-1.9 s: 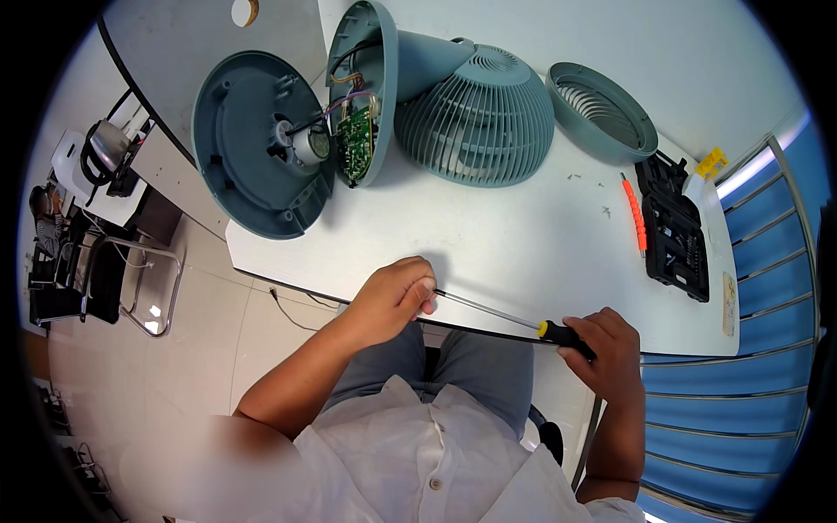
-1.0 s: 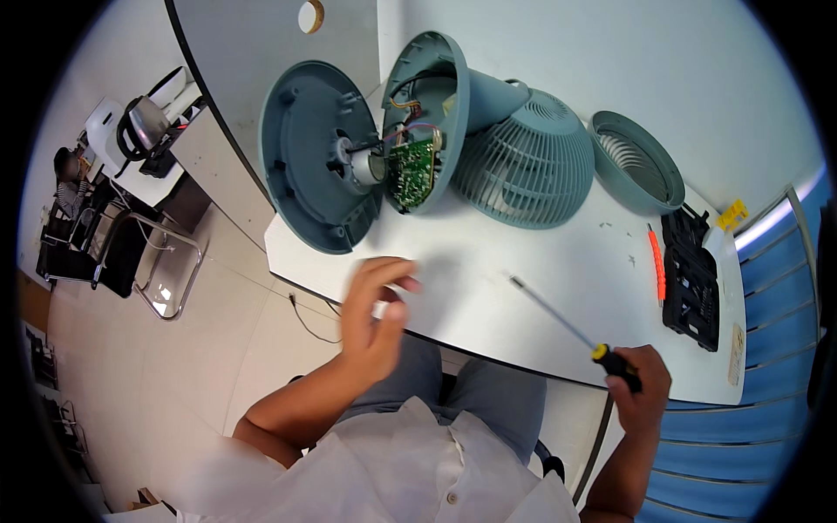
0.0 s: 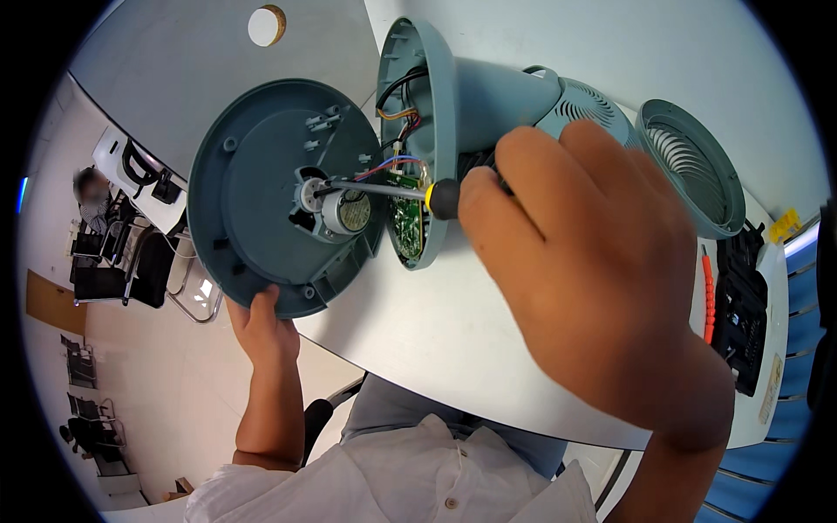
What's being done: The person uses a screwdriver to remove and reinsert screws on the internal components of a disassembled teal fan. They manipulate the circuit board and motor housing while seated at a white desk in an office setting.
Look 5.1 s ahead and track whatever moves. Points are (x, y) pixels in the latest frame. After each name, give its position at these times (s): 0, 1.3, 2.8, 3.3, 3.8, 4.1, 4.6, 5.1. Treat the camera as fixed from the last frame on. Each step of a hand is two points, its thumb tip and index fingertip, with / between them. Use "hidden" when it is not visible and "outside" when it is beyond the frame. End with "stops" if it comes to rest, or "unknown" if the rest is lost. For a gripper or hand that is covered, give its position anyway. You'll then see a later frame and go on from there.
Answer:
black and yellow screwdriver: (435, 199) (397, 187) (385, 197) (398, 202) (431, 205) (441, 211) (478, 211) (472, 213)
round teal fan base cover with motor: (285, 196) (286, 198) (293, 196) (300, 196) stops
left hand: (268, 288)/(244, 252) (280, 291)/(252, 254) (294, 295)/(263, 237) (298, 293)/(265, 232) (302, 288)/(267, 234) (308, 283)/(270, 231) stops
right hand: (496, 233)/(476, 178) (497, 231)/(478, 194) (465, 233)/(457, 213) (445, 225)/(454, 205) (513, 250)/(506, 215) (510, 250)/(518, 235) (536, 263)/(532, 213) (529, 260)/(528, 212)

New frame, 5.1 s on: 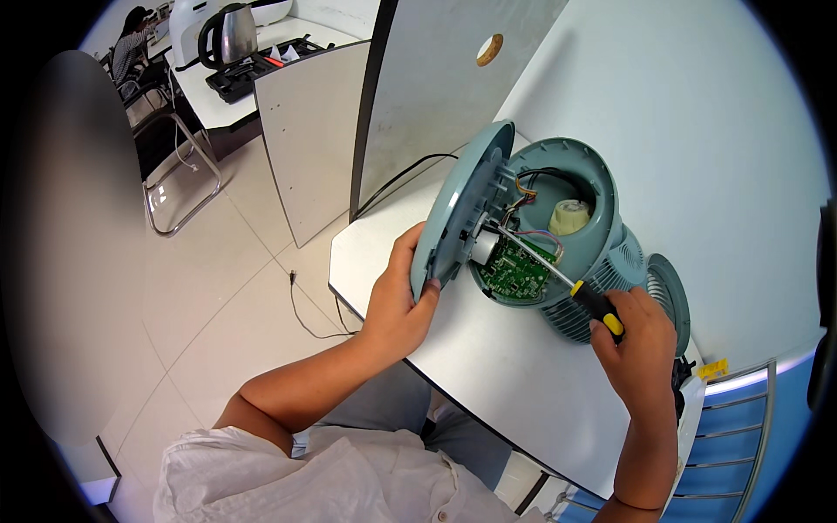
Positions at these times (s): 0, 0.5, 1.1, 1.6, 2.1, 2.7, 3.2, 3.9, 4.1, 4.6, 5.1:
black and yellow screwdriver: (578, 292) (579, 294) (578, 292) (589, 355) (576, 373) (577, 370) (572, 369) (564, 368) (589, 323) (579, 277) (645, 259)
round teal fan base cover with motor: (463, 211) (460, 209) (459, 208) (461, 210) (461, 210) (461, 210) (461, 210) (461, 210) (461, 210) (445, 199) (480, 213)
left hand: (430, 281)/(425, 222) (423, 275)/(418, 216) (426, 279)/(417, 221) (428, 276)/(451, 248) (444, 292)/(449, 284) (438, 285)/(443, 278) (444, 288)/(448, 281) (430, 292)/(444, 278) (445, 271)/(400, 177) (412, 244)/(388, 177) (470, 165)/(539, 116)
right hand: (599, 329)/(610, 305) (599, 331)/(609, 310) (600, 329)/(610, 307) (604, 393)/(615, 363) (593, 411)/(607, 379) (595, 408)/(607, 374) (591, 407)/(603, 372) (582, 397)/(597, 366) (604, 361)/(619, 337) (605, 316)/(613, 303) (654, 307)/(669, 281)

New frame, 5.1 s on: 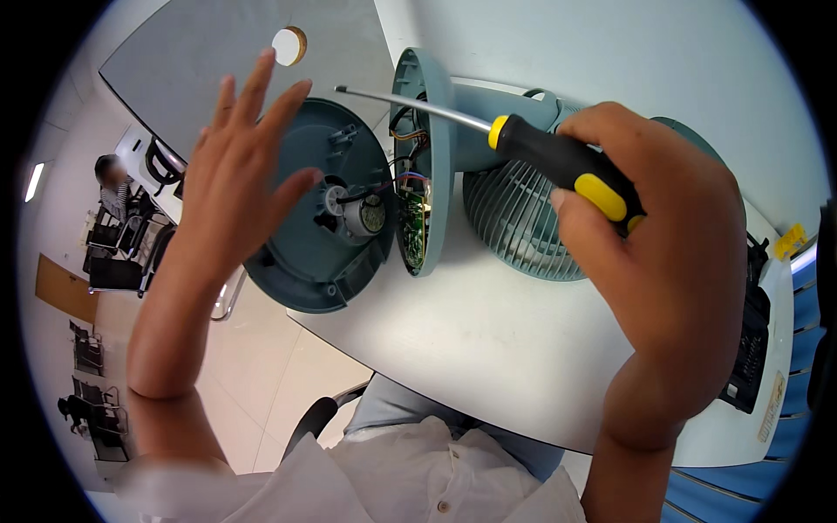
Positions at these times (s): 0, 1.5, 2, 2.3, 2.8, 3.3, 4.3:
black and yellow screwdriver: (501, 133) (465, 125) (460, 155) (472, 187) (446, 220) (420, 227) (412, 233)
left hand: (290, 169)/(298, 84) (299, 202)/(315, 151) (293, 200)/(314, 154) (302, 199)/(318, 153) (301, 204)/(319, 158) (308, 204)/(323, 157) unknown
right hand: (581, 200)/(578, 142) (566, 213)/(575, 190) (569, 230)/(578, 210) (549, 224)/(555, 206) (505, 248)/(505, 231) (482, 259)/(476, 241) (472, 258)/(468, 239)

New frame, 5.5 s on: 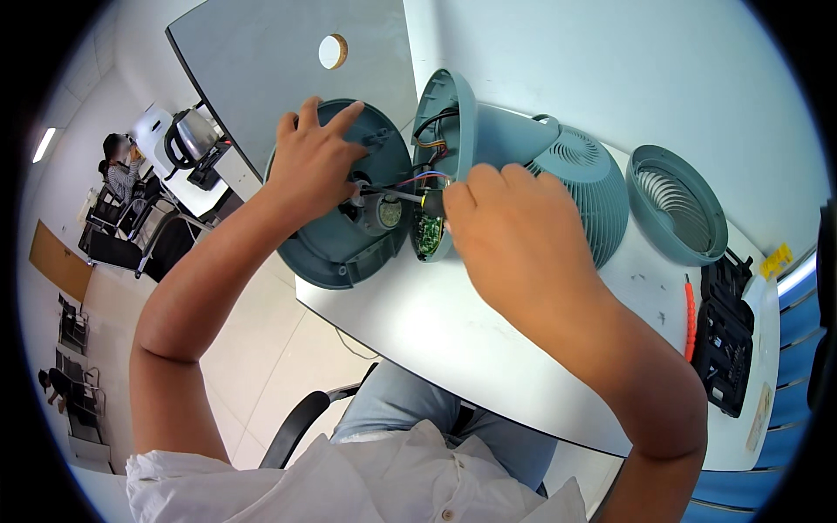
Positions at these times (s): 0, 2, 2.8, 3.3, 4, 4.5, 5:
right hand: (473, 217)/(478, 209) (471, 213)/(478, 190) (473, 198)/(476, 174) (472, 200)/(482, 181) (476, 212)/(476, 185) (475, 210)/(481, 193) (475, 217)/(482, 196)

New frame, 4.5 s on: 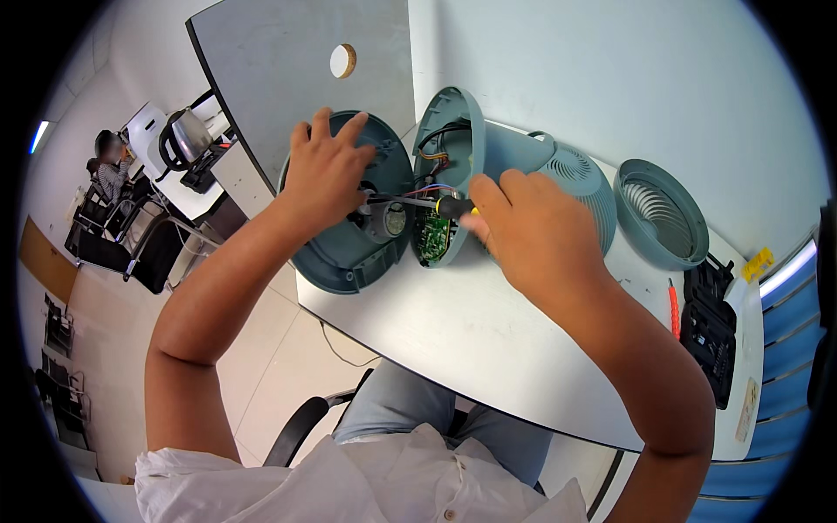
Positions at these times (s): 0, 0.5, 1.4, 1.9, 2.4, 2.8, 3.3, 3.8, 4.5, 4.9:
black and yellow screwdriver: (439, 207) (438, 209) (439, 200) (436, 207) (439, 198) (439, 199) (439, 202) (440, 199) (436, 188) (435, 192)
left hand: (348, 193)/(362, 159) (348, 192)/(363, 159) (348, 193)/(360, 162) (346, 193)/(361, 165) (340, 177)/(361, 168) (337, 195)/(361, 175) (341, 196)/(359, 176) (342, 193)/(359, 175) (332, 187)/(350, 170) (335, 185)/(352, 172)
right hand: (484, 221)/(490, 205) (482, 226)/(491, 208) (487, 211)/(498, 199) (483, 222)/(494, 206) (484, 209)/(496, 191) (486, 209)/(498, 188) (487, 232)/(503, 186) (491, 220)/(504, 181) (510, 205)/(513, 168) (484, 193)/(506, 163)

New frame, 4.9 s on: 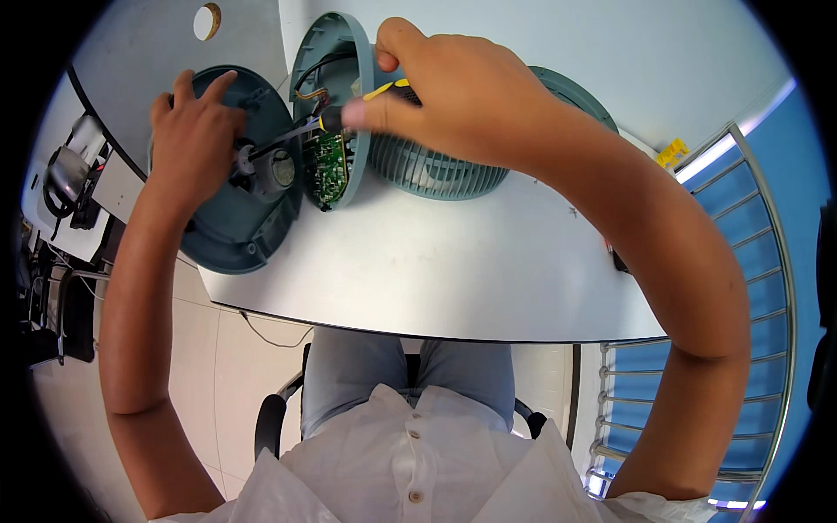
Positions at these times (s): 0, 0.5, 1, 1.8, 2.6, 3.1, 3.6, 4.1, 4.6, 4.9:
black and yellow screwdriver: (324, 120) (327, 126) (326, 113) (328, 133) (347, 128) (463, 160) (507, 210) (497, 203) (386, 165) (362, 144)
left hand: (213, 156)/(229, 134) (218, 159)/(237, 132) (219, 167)/(240, 140) (218, 163)/(236, 145) (219, 161)/(237, 142) (236, 146)/(252, 121) (235, 154)/(248, 119) (234, 181)/(250, 140) (221, 181)/(242, 149) (223, 177)/(245, 146)
right hand: (381, 108)/(401, 73) (382, 111)/(402, 79) (393, 111)/(402, 75) (374, 124)/(401, 121) (409, 114)/(430, 116) (536, 157)/(523, 157) (562, 210)/(540, 209) (551, 204)/(533, 200) (455, 189)/(455, 149) (445, 164)/(435, 127)

